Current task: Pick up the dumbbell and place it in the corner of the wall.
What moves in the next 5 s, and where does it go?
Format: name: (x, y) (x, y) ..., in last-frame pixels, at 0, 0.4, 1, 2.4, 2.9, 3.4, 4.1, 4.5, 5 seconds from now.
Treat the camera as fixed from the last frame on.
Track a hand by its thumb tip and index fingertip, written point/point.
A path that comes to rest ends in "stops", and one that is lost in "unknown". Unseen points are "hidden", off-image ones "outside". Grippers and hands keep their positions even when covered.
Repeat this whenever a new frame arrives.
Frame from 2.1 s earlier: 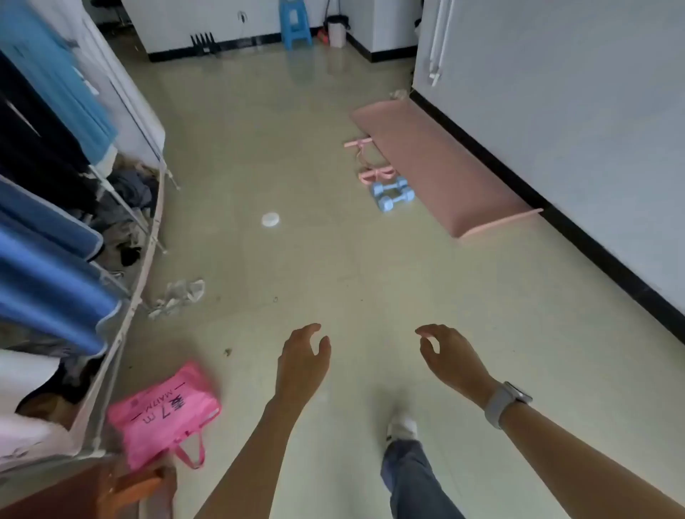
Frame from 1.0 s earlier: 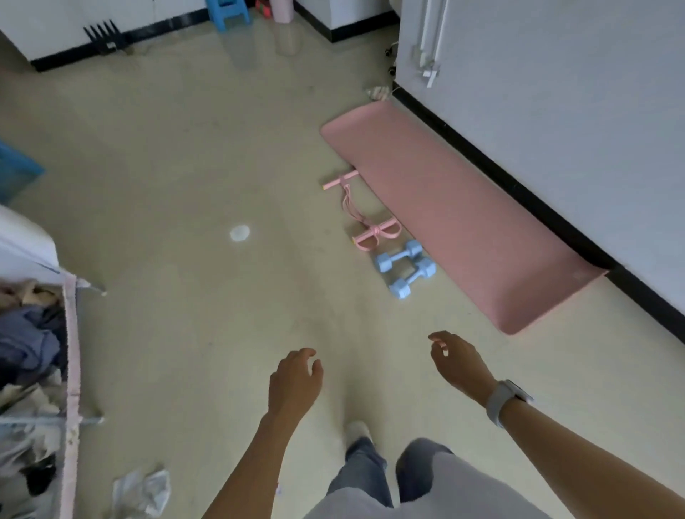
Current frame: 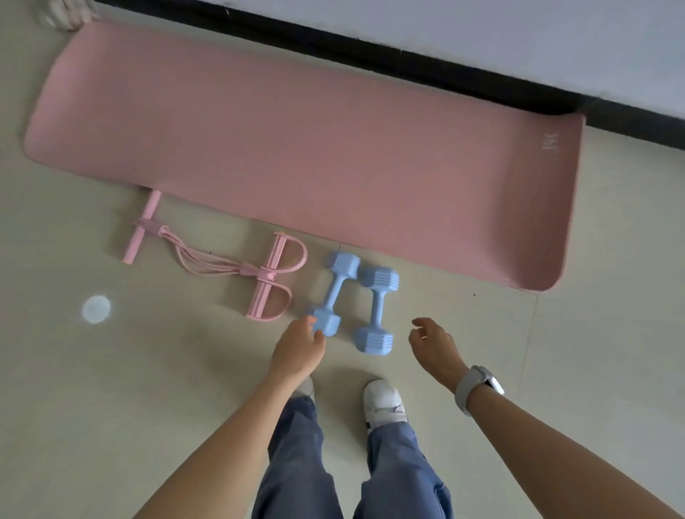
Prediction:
light blue dumbbell: (334, 292) (335, 293) (332, 310) outside hidden hidden outside outside outside
light blue dumbbell: (377, 310) (376, 310) (390, 331) hidden hidden hidden hidden outside outside
left hand: (316, 330)/(314, 318) (339, 294)/(330, 282) (337, 310)/(334, 309) outside unknown
right hand: (416, 330)/(413, 319) (368, 310)/(377, 308) (383, 330)/(387, 327) outside unknown

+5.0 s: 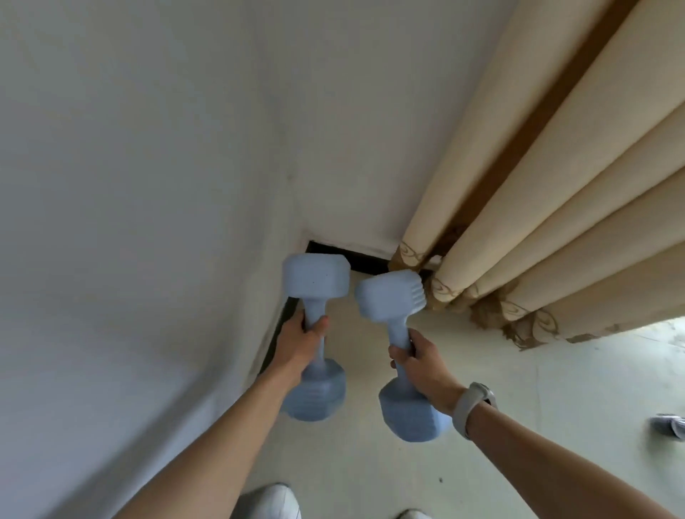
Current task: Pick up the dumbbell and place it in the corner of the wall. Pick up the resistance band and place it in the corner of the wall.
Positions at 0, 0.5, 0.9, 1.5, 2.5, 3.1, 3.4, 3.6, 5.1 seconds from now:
light blue dumbbell: (315, 332) (325, 265) (320, 265) (325, 280) (325, 274) (324, 263) (338, 240) (338, 240) hidden
light blue dumbbell: (401, 351) (374, 278) (368, 274) (370, 288) (370, 280) (368, 272) (382, 259) (382, 259) hidden
left hand: (325, 317)/(324, 320) (332, 270)/(326, 263) (328, 271)/(321, 264) (324, 289)/(322, 295) (326, 255)/(318, 240) (325, 257)/(308, 238) (347, 331)/(340, 314) (515, 409)/(480, 351) unknown
right hand: (392, 346)/(390, 343) (367, 284)/(368, 276) (361, 282)/(362, 280) (361, 310)/(370, 292) (375, 258)/(381, 256) (368, 267)/(373, 270) (426, 328)/(416, 316) (684, 481)/(619, 421) unknown

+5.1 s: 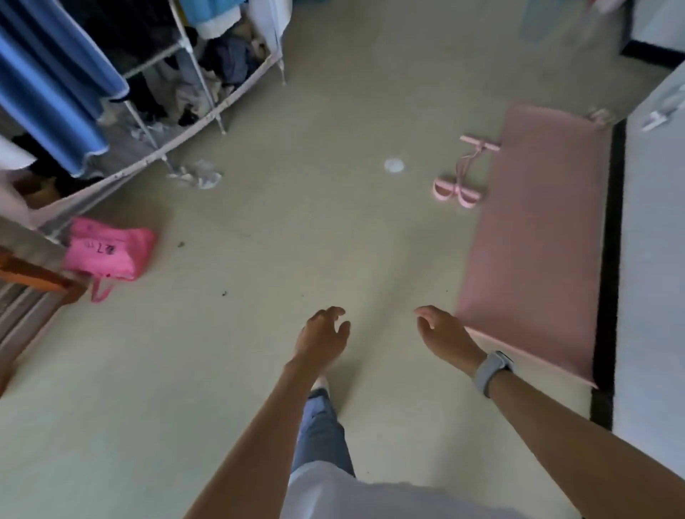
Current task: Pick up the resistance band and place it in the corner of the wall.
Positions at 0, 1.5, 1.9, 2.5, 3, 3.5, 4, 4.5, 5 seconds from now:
pink pedal resistance band: (462, 174) (462, 174) (462, 174) (462, 174) (488, 166) (507, 112) (503, 65) (471, 82) (435, 212)
left hand: (345, 320)/(344, 310) (456, 44)/(457, 52) (483, 76)/(483, 83) (469, 142)/(484, 146) (492, 146)/(489, 145) (513, 99)/(518, 100) (520, 55)/(521, 60) (487, 64)/(488, 55) (464, 189)/(470, 186)
right hand: (420, 320)/(414, 312) (471, 77)/(474, 86) (478, 106)/(480, 115) (455, 168)/(468, 172) (474, 171)/(475, 173) (504, 105)/(507, 108) (498, 45)/(499, 46) (462, 66)/(468, 67) (405, 192)/(413, 193)

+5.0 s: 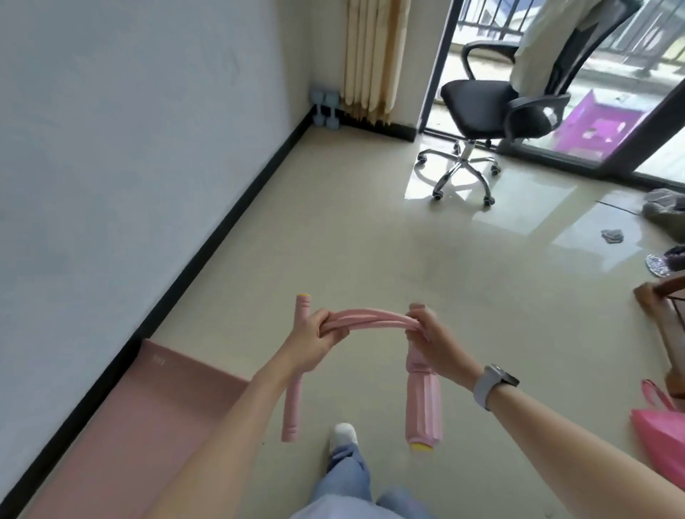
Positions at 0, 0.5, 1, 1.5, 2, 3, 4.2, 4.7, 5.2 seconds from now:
pink pedal resistance band: (369, 319) (410, 156) (368, 73) (356, 53) (349, 104) (353, 140) (335, 137) (329, 124) (314, 136)
left hand: (345, 330)/(338, 332) (399, 130)/(398, 128) (354, 52)/(353, 48) (345, 28)/(346, 31) (337, 90)/(338, 88) (338, 125)/(338, 125) (314, 141)/(313, 137) (315, 134)/(312, 133) (309, 123)/(301, 127)
right hand: (409, 330)/(402, 326) (439, 156)/(438, 158) (386, 63)/(385, 67) (368, 35)/(367, 39) (358, 87)/(357, 89) (366, 138)/(363, 135) (343, 141)/(345, 139) (334, 131)/(337, 129) (319, 127)/(320, 124)

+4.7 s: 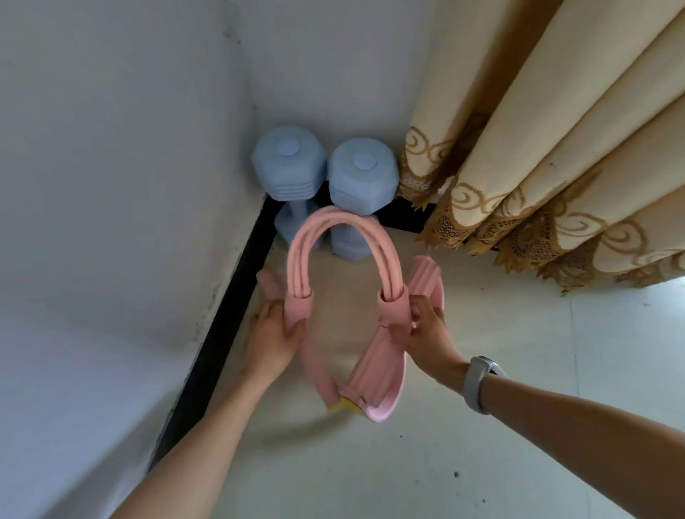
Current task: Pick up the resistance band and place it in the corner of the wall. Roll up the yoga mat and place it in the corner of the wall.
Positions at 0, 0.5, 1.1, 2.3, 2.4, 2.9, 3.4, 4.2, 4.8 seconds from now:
pink pedal resistance band: (342, 230) (291, 291) (279, 268) (343, 320) (343, 320) (343, 320) (343, 320) hidden hidden
left hand: (299, 321)/(286, 309) (269, 302)/(235, 295) (278, 266)/(202, 203) (298, 333)/(245, 237) (297, 398)/(242, 300) unknown
right hand: (389, 325)/(396, 303) (316, 314)/(317, 290) (277, 295)/(283, 273) (450, 325)/(408, 292) (500, 352)/(433, 322) unknown

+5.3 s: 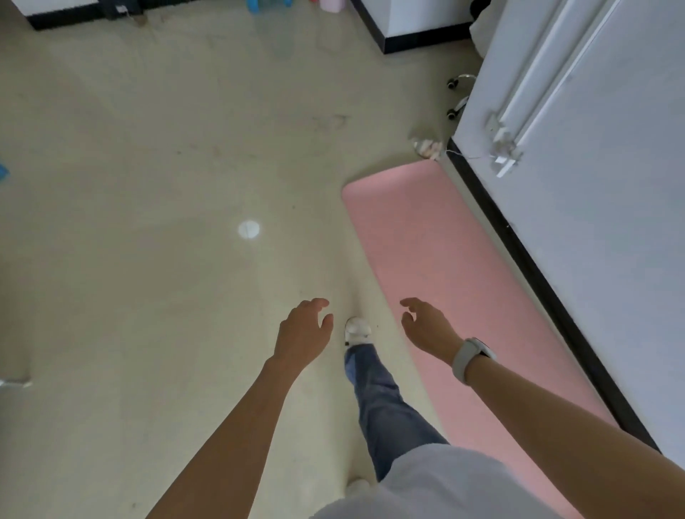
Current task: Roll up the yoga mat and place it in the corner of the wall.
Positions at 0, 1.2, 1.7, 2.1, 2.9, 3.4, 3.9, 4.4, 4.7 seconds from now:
pink yoga mat: (466, 305) (466, 305) (466, 305) (466, 305) (419, 192) (424, 187) (427, 198) (428, 208) (428, 215)
left hand: (329, 312)/(327, 299) (363, 28)/(368, 35) (419, 33)/(422, 43) (429, 88)/(431, 99) (409, 167)/(407, 172) (406, 168)/(408, 173) (412, 180)/(414, 185) (410, 181)/(415, 195) (414, 191)/(418, 199)
right hand: (407, 312)/(401, 300) (377, 66)/(380, 74) (401, 70)/(403, 81) (397, 108)/(399, 118) (388, 172)/(389, 178) (393, 174)/(393, 176) (392, 175)/(400, 182) (403, 188)/(400, 196) (404, 192)/(408, 205)

